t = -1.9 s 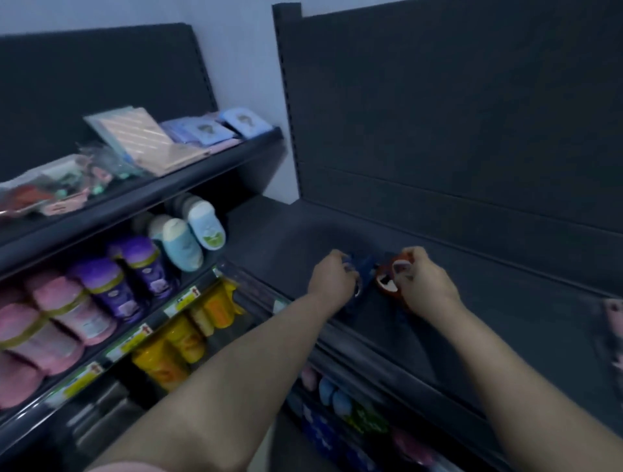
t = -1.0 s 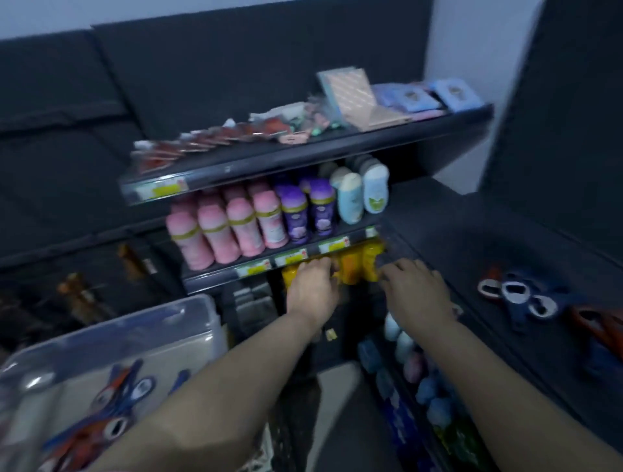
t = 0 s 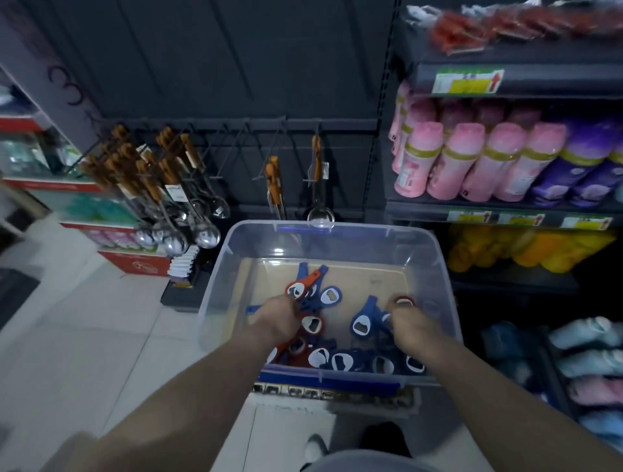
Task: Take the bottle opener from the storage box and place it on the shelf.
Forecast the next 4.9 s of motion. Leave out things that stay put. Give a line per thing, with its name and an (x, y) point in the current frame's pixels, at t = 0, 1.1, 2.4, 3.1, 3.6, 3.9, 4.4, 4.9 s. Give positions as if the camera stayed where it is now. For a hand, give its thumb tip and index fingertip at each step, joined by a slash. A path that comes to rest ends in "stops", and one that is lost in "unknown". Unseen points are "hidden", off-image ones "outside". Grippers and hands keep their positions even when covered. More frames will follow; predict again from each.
bunch of red and blue bottle openers: hidden (309, 319) (306, 270) outside outside outside outside outside
bunch of blue bottle openers: (365, 320) (358, 318) (359, 284) outside outside outside outside hidden
left hand: (300, 313)/(297, 311) (296, 324)/(291, 305) (303, 274)/(302, 280) outside outside outside outside outside
right hand: (395, 322)/(392, 310) (356, 316)/(363, 296) (358, 281)/(362, 283) outside outside outside outside outside

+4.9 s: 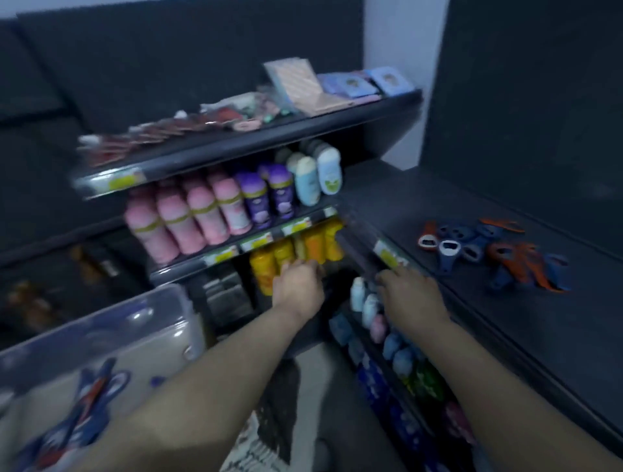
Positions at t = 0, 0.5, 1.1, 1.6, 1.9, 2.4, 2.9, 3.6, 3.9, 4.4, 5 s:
bunch of blue bottle openers: hidden hidden (129, 444) (129, 444) (136, 442) (116, 351) (278, 282) (491, 244) (495, 249) (467, 245) hidden
bunch of blue bottle openers: hidden hidden (159, 390) (159, 378) (138, 365) (141, 329) (309, 286) (542, 287) (548, 267) (499, 265) hidden
left hand: (315, 278)/(320, 273) (87, 387)/(94, 374) (71, 435)/(79, 427) (114, 422)/(121, 416) (129, 440)/(132, 431) (103, 352)/(105, 350) (271, 276)/(273, 271) (482, 239)/(482, 232) (482, 240)/(493, 234) (446, 233)/(459, 227) (214, 346)/(224, 335)
right hand: (380, 285)/(377, 273) (166, 355)/(167, 348) (167, 397)/(168, 386) (157, 374)/(166, 363) (134, 363)/(141, 358) (138, 320)/(144, 312) (312, 279)/(321, 269) (555, 280)/(568, 270) (547, 271)/(548, 251) (508, 256)/(510, 248) (265, 337)/(273, 328)

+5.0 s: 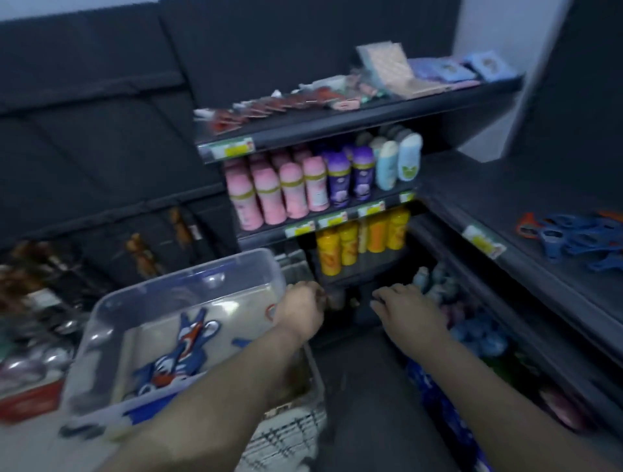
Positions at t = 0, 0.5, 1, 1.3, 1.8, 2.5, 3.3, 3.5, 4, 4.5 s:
bunch of blue and red bottle openers: hidden (174, 334) (178, 342) (186, 341) (184, 332) (193, 305) (505, 239) (573, 240) (605, 225) (587, 220)
bunch of blue and red bottle openers: hidden (238, 344) (237, 344) (249, 321) (241, 331) (231, 293) (586, 270) outside outside (622, 240)
left hand: (316, 301)/(323, 295) (164, 330)/(164, 330) (162, 351)/(166, 348) (176, 354)/(163, 344) (186, 339)/(180, 334) (193, 306)/(186, 307) (495, 236)/(497, 234) (567, 229)/(562, 230) (601, 210)/(597, 212) (567, 206)/(572, 205)
right hand: (372, 297)/(374, 292) (245, 324)/(245, 314) (247, 354)/(248, 342) (254, 325)/(261, 317) (249, 334)/(257, 316) (237, 291)/(239, 294) (587, 266)/(605, 255) outside outside outside

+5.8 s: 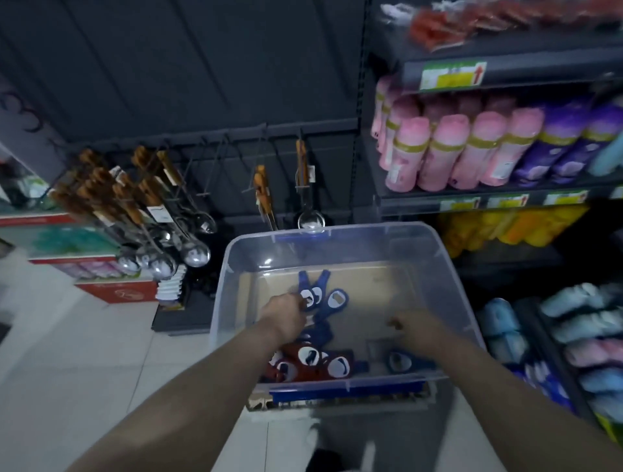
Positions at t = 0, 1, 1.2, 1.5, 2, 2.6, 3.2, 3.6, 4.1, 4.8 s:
bunch of red and blue bottle openers: (309, 354) (316, 322) (293, 303) (284, 306) (336, 261) outside outside outside hidden hidden
bunch of blue bottle openers: (402, 362) (379, 340) (355, 347) (334, 366) (385, 292) outside outside outside hidden hidden
left hand: (300, 313)/(301, 307) (321, 323)/(311, 322) (294, 298)/(287, 302) (286, 299)/(279, 306) (332, 252)/(330, 254) outside outside outside outside (373, 299)/(369, 287)
right hand: (388, 338)/(381, 331) (375, 341)/(387, 339) (352, 350)/(350, 339) (346, 373)/(344, 354) (387, 294)/(394, 296) outside outside outside outside (475, 310)/(466, 288)

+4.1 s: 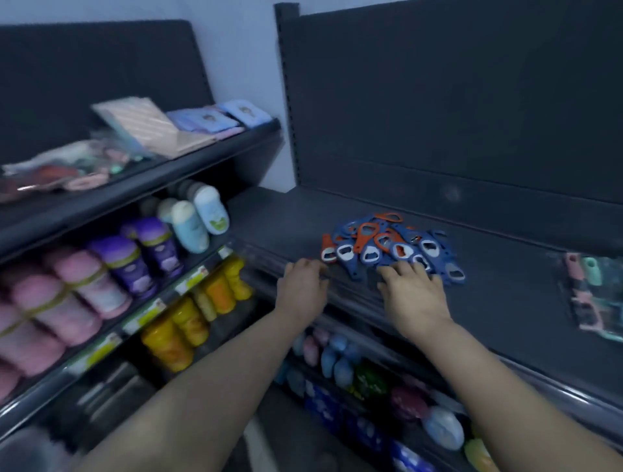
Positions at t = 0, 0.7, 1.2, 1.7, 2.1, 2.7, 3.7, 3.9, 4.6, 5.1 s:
bunch of red and blue bottle openers: hidden hidden outside outside outside outside outside outside (390, 273) (413, 269)
bunch of blue bottle openers: hidden hidden outside outside outside outside outside (45, 471) (465, 280) (450, 264)
left hand: (325, 277)/(324, 267) outside outside outside outside outside outside outside (386, 277)/(387, 268) (399, 262)/(417, 237)
right hand: (381, 278)/(380, 263) outside outside outside outside outside outside outside/(68, 468) (465, 292)/(481, 287) (453, 269)/(462, 269)

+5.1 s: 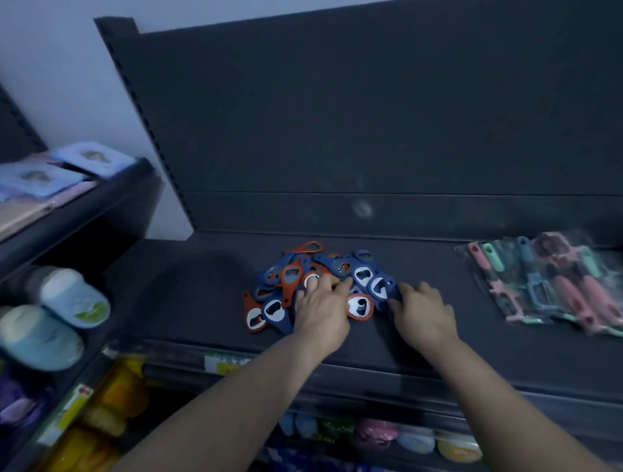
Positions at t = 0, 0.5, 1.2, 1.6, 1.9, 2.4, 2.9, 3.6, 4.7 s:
bunch of red and blue bottle openers: (354, 305) (345, 320) hidden hidden hidden hidden hidden hidden hidden
left hand: (339, 302)/(349, 269) (322, 317)/(320, 300) outside unknown
right hand: (392, 295)/(399, 289) (376, 312)/(380, 293) outside unknown

